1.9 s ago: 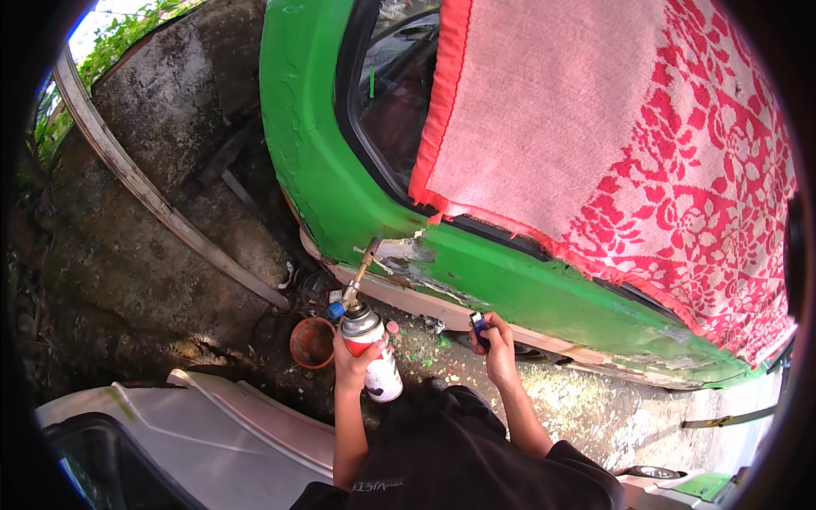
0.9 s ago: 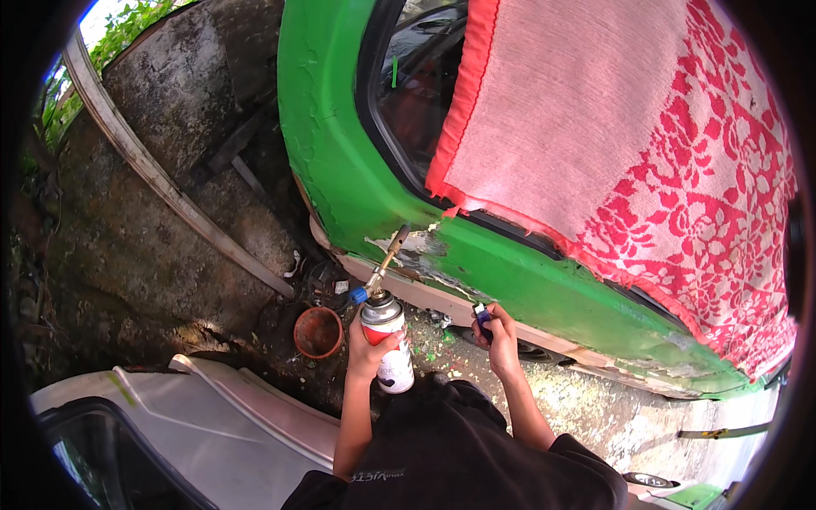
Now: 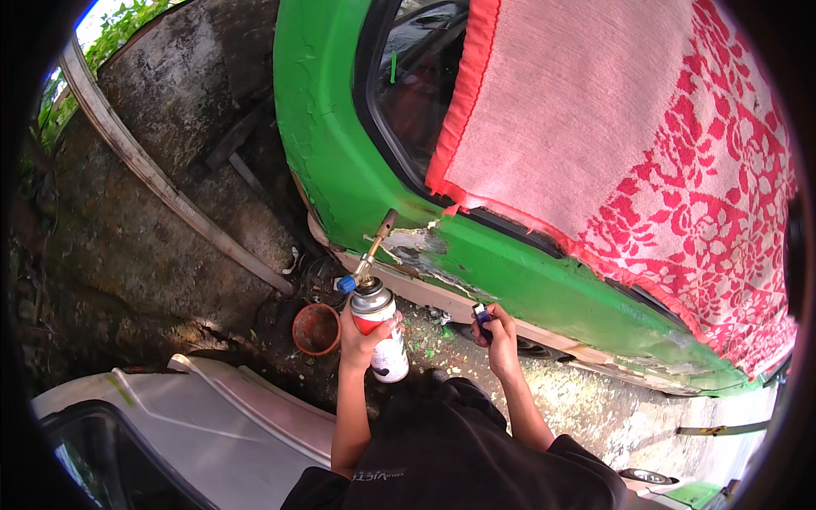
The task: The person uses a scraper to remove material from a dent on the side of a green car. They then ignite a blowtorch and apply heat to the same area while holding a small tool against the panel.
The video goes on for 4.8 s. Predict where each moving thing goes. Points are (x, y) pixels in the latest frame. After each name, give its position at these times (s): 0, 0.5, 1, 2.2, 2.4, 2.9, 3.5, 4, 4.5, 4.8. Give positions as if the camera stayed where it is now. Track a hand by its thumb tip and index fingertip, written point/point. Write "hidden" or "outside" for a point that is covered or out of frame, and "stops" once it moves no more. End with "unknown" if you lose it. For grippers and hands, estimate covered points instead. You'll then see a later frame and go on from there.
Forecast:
blowtorch with red and white gas canister: (376, 316) (377, 320) (370, 320) (369, 316) (367, 319) (365, 324) (359, 329) (358, 328) (357, 329) (356, 321)
small dark blue lighter: (483, 321) (484, 323) (482, 323) (478, 320) (477, 319) (475, 317) (470, 317) stops
left hand: (395, 322)/(384, 300) (394, 326)/(383, 304) (386, 326)/(373, 304) (387, 321)/(373, 298) (384, 323)/(371, 301) (381, 326)/(368, 307) (375, 332)/(362, 312) (374, 331)/(361, 311) (372, 330)/(359, 310) (371, 323)/(358, 306)
right hand: (486, 323)/(478, 316) (486, 325)/(479, 318) (484, 324)/(477, 318) (481, 322)/(474, 316) (480, 321)/(473, 315) (478, 320)/(471, 314) (473, 319)/(466, 312) stops

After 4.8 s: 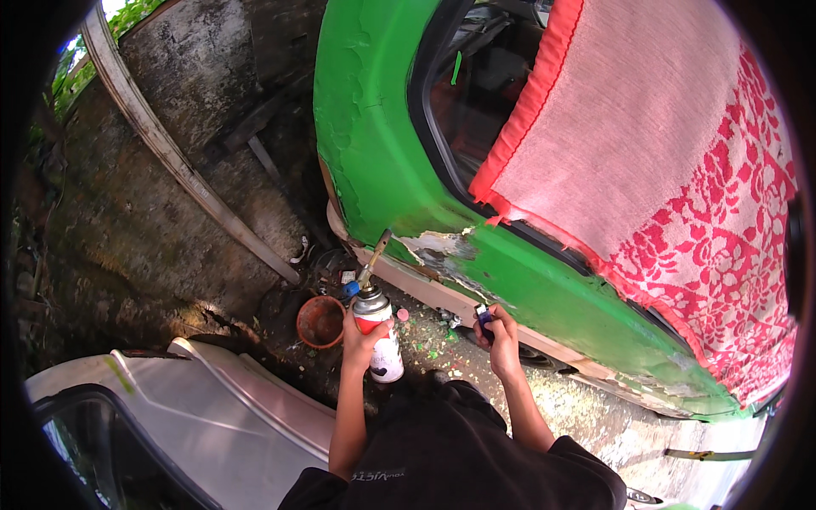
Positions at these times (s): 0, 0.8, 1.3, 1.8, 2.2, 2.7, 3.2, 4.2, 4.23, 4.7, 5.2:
blowtorch with red and white gas canister: (375, 321) (371, 322) (376, 324) (374, 322) (366, 327) (358, 328) (373, 334) (385, 330) (384, 329) (384, 337) (386, 338)
small dark blue lighter: (485, 321) (476, 317) (474, 318) (465, 327) (463, 338) (458, 336) (468, 336) (487, 332) stops
left hand: (391, 324)/(378, 305) (387, 324)/(375, 307) (390, 325)/(381, 310) (386, 323)/(381, 310) (378, 328)/(373, 314) (370, 330)/(366, 317) (384, 337)/(381, 322) (397, 331)/(391, 317) (396, 331)/(391, 317) (396, 339)/(390, 324) (398, 340)/(392, 326)
right hand: (487, 324)/(481, 317) (480, 319)/(471, 313) (477, 322)/(470, 315) (468, 331)/(462, 325) (466, 341)/(460, 334) (461, 341)/(458, 333) (471, 339)/(466, 333) (490, 335)/(484, 331) stops

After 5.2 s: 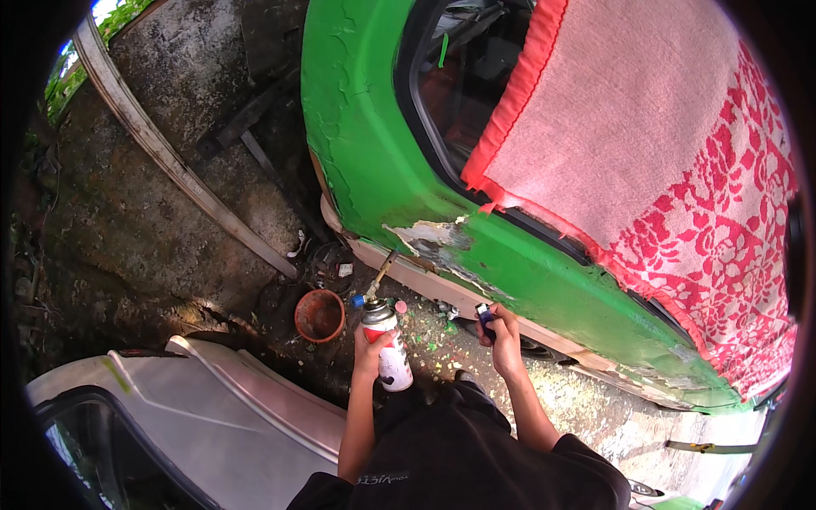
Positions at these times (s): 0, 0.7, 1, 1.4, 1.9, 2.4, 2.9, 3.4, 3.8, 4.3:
blowtorch with red and white gas canister: (381, 331) (383, 328) (382, 325) (388, 323) (395, 331) (383, 335) (382, 334) (397, 335) (392, 330) (403, 336)
left hand: (393, 333)/(387, 319) (396, 332)/(391, 316) (393, 327)/(387, 313) (401, 327)/(394, 310) (407, 335)/(400, 315) (396, 339)/(388, 323) (395, 338)/(387, 323) (411, 338)/(402, 321) (407, 334)/(398, 318) (417, 341)/(407, 317)

